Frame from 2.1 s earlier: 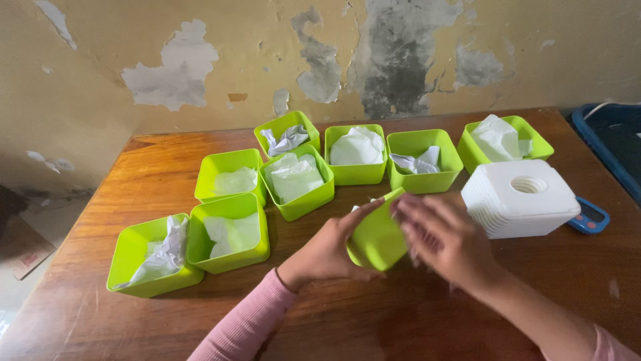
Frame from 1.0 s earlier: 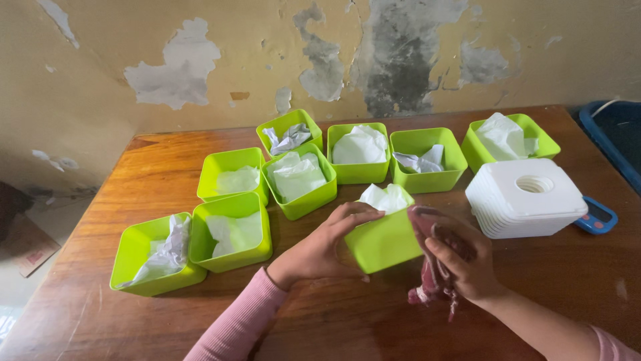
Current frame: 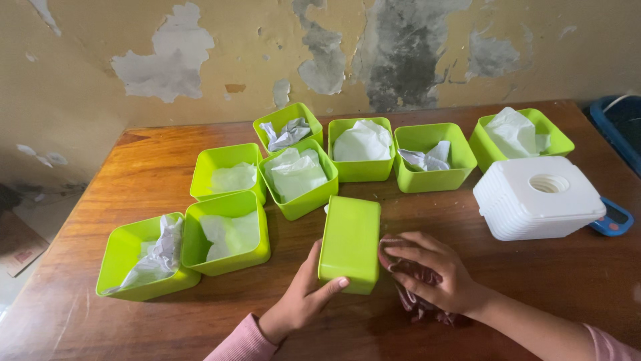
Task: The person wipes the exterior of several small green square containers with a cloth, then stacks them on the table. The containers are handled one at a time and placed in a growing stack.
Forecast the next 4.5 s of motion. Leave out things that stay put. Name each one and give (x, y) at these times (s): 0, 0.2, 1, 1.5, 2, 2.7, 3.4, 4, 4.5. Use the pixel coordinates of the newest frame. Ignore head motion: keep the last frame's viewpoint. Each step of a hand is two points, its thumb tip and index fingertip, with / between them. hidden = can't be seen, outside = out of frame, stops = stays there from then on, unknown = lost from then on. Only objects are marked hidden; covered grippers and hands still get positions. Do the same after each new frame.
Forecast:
green square container with white tissue: (351, 244) (348, 234) (344, 223) (339, 233) (345, 237) (340, 243) (350, 241) (351, 240) (348, 237)
maroon cloth: (419, 284) (415, 288) (355, 269) (383, 219) (371, 269) (370, 227) (373, 216) (377, 214) (379, 208)
left hand: (347, 279)/(343, 241) (340, 267)/(335, 232) (317, 254)/(331, 229) (311, 244)/(329, 232) (313, 245)/(330, 237) (315, 246)/(331, 237) (323, 250)/(333, 240) (322, 250)/(337, 241) (320, 246)/(338, 236)
right hand: (397, 279)/(389, 253) (394, 287)/(387, 263) (350, 285)/(333, 263) (367, 222)/(359, 206) (357, 269)/(347, 253) (348, 231)/(341, 220) (355, 216)/(351, 199) (357, 213)/(354, 197) (360, 212)/(357, 195)

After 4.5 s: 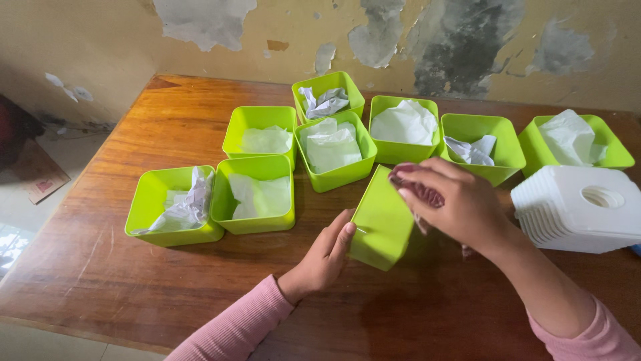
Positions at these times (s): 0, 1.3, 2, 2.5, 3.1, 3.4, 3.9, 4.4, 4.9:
maroon cloth: (423, 194) (421, 199) (419, 192) (385, 246) (377, 248) (421, 194) (385, 242) (400, 223) (432, 192)
right hand: (400, 194)/(399, 177) (398, 202)/(394, 189) (398, 190)/(402, 176) (374, 251)/(371, 232) (368, 260)/(362, 237) (400, 198)/(403, 183) (371, 250)/(369, 230) (381, 225)/(383, 209) (410, 190)/(414, 173)

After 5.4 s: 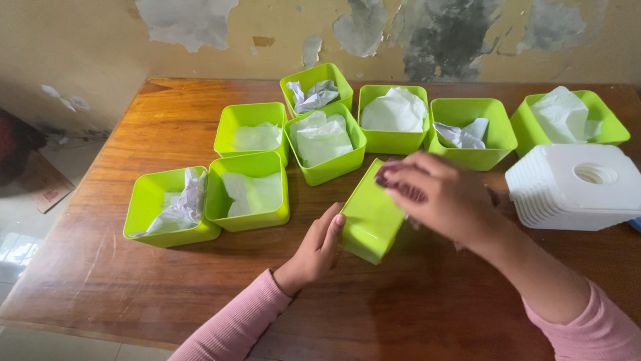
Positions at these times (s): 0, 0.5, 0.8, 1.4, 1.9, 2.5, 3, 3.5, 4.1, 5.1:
maroon cloth: (407, 188) (388, 203) (416, 177) (384, 214) (388, 214) (407, 182) (406, 195) (388, 209) (410, 179) (372, 232)
left hand: (341, 215)/(355, 219) (341, 215)/(357, 217) (343, 217)/(358, 217) (343, 214)/(359, 218) (344, 216)/(359, 227) (348, 222)/(370, 222) (348, 223)/(369, 228) (348, 224)/(367, 231) (358, 235)/(371, 233) (368, 254)/(374, 233)
right hand: (387, 192)/(390, 179) (379, 219)/(378, 200) (397, 180)/(403, 165) (370, 224)/(372, 207) (374, 230)/(368, 212) (388, 189)/(387, 173) (387, 200)/(387, 187) (378, 221)/(374, 204) (391, 186)/(394, 173) (369, 256)/(359, 231)

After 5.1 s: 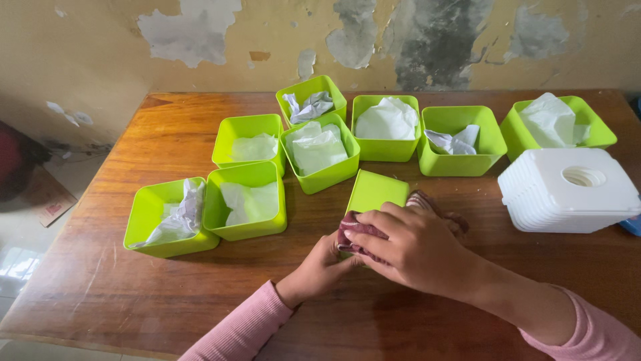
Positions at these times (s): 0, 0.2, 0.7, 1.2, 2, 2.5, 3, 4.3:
green square container with white tissue: (378, 209) (372, 220) (377, 210) (368, 216) (367, 211) (366, 204) (367, 215) (365, 215)
maroon cloth: (367, 237) (383, 216) (364, 252) (389, 200) (412, 165) (370, 258) (393, 187) (389, 190)
left hand: (365, 259)/(370, 238) (373, 259)/(379, 240) (368, 268)/(372, 245) (370, 252)/(350, 207) (367, 254)/(348, 198) (361, 256)/(339, 189) (366, 255)/(343, 190) (368, 253)/(344, 190)
right hand: (364, 260)/(354, 236) (365, 223)/(364, 209) (365, 273)/(353, 251) (371, 205)/(373, 189) (398, 167)/(402, 156) (364, 274)/(353, 261) (380, 197)/(384, 182) (376, 192)/(377, 176)

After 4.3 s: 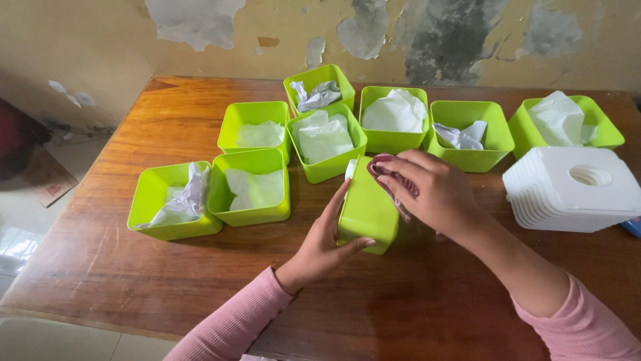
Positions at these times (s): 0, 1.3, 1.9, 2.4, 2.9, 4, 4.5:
green square container with white tissue: (369, 205) (362, 199) (364, 191) (363, 200) (365, 203) (382, 198) (383, 215)
maroon cloth: (395, 180) (395, 188) (375, 244) (384, 212) (407, 170) (377, 241) (472, 191)
left hand: (371, 243)/(348, 179) (364, 236)/(340, 173) (359, 240)/(340, 173) (361, 241)/(342, 176) (365, 243)/(343, 175) (364, 258)/(357, 187) (363, 267)/(404, 248)
right hand: (381, 182)/(382, 165) (376, 189)/(376, 176) (361, 250)/(352, 234) (365, 212)/(362, 200) (390, 172)/(394, 158) (379, 259)/(366, 238) (443, 184)/(442, 156)

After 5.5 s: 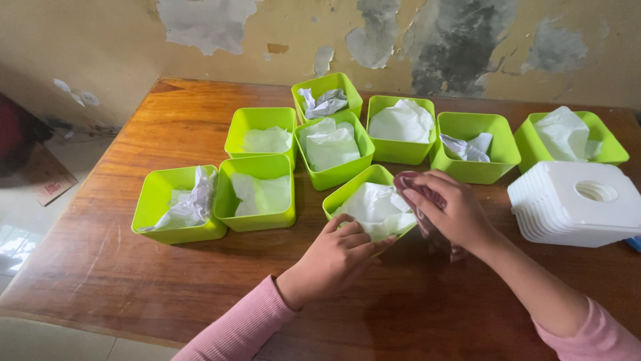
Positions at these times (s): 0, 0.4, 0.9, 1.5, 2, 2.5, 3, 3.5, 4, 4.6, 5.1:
green square container with white tissue: (371, 208) (384, 217) (409, 216) (492, 212) (496, 209) stops
maroon cloth: (426, 208) (457, 244) (467, 303) (471, 310) (465, 301) (467, 298) (470, 303) (465, 298) (386, 267) (416, 240) (414, 239)
green square container with crumpled paper: (475, 147) (475, 147) (475, 147) (475, 147) (475, 147) (487, 132) (488, 142) (368, 215) (389, 218) (378, 224) (373, 227)
left hand: (374, 262)/(393, 239) (371, 273)/(398, 251) (378, 254)/(410, 240) (465, 248)/(499, 233) (452, 167)/(485, 150) (459, 160)/(464, 150) (459, 180)/(459, 158) (363, 238)/(363, 220) (358, 240)/(359, 222) (358, 242)/(358, 243) (363, 254)/(357, 250)
right hand: (409, 199)/(409, 186) (442, 233)/(442, 223) (449, 296)/(445, 275) (448, 308)/(443, 285) (445, 304)/(443, 283) (443, 300)/(442, 280) (446, 303)/(445, 281) (442, 285)/(439, 267) (383, 277)/(379, 254) (397, 240)/(396, 218) (398, 238)/(399, 216)

